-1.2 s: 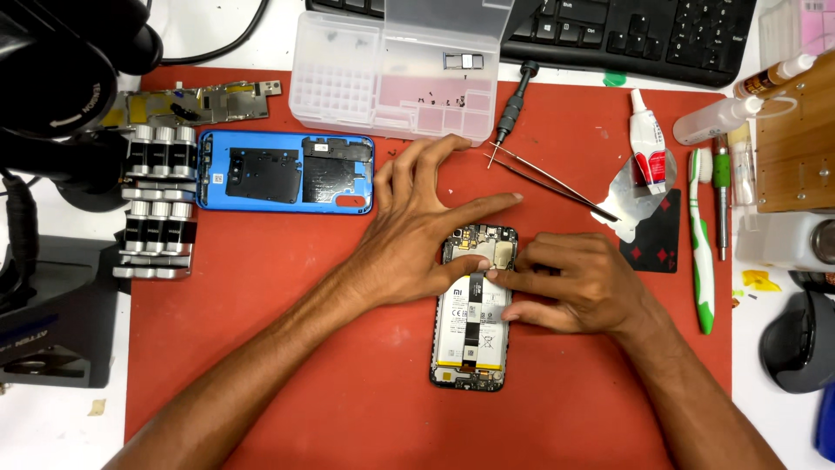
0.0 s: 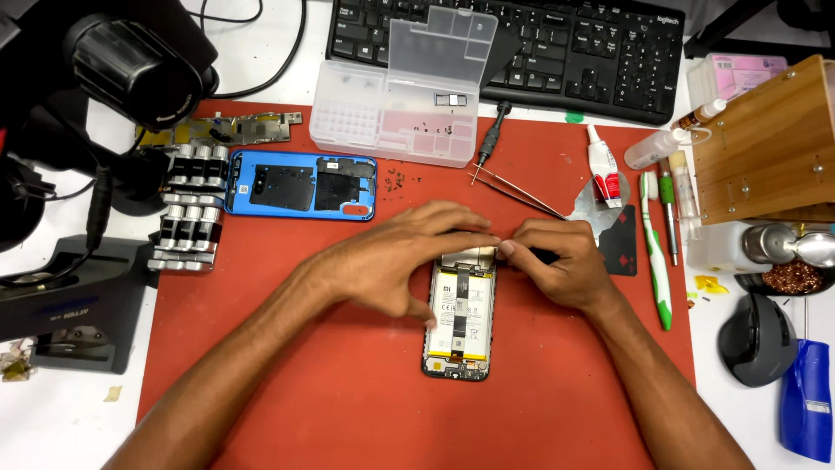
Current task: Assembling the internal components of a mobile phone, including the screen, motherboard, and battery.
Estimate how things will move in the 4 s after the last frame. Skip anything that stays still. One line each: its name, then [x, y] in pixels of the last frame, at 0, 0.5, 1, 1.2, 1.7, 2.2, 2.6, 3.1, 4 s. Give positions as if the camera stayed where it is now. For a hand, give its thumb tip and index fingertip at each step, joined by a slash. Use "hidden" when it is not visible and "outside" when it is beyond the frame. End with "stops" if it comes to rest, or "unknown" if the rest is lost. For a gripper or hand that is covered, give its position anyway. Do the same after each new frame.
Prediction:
opened phone with exposed battery: [461, 311] [462, 311] [465, 299] [462, 287] [454, 282] [451, 282] [443, 282] stops
black precision screwdriver: [491, 138] [491, 138] [491, 138] [491, 138] [491, 138] [491, 138] [484, 130] [488, 135] [512, 92]
left hand: [430, 327]/[497, 244] [418, 334]/[495, 276] [445, 340]/[451, 255] [457, 327]/[437, 245] [455, 320]/[427, 246] [428, 297]/[411, 252] [337, 183]/[327, 182] [349, 186]/[314, 168] [321, 176]/[312, 170]
right hand: [502, 241]/[511, 262] [524, 217]/[522, 251] [490, 250]/[491, 246] [473, 296]/[479, 255] [481, 249]/[477, 222] [477, 138]/[506, 109] [483, 146]/[500, 104] [477, 149]/[499, 112] [522, 104]/[528, 37]

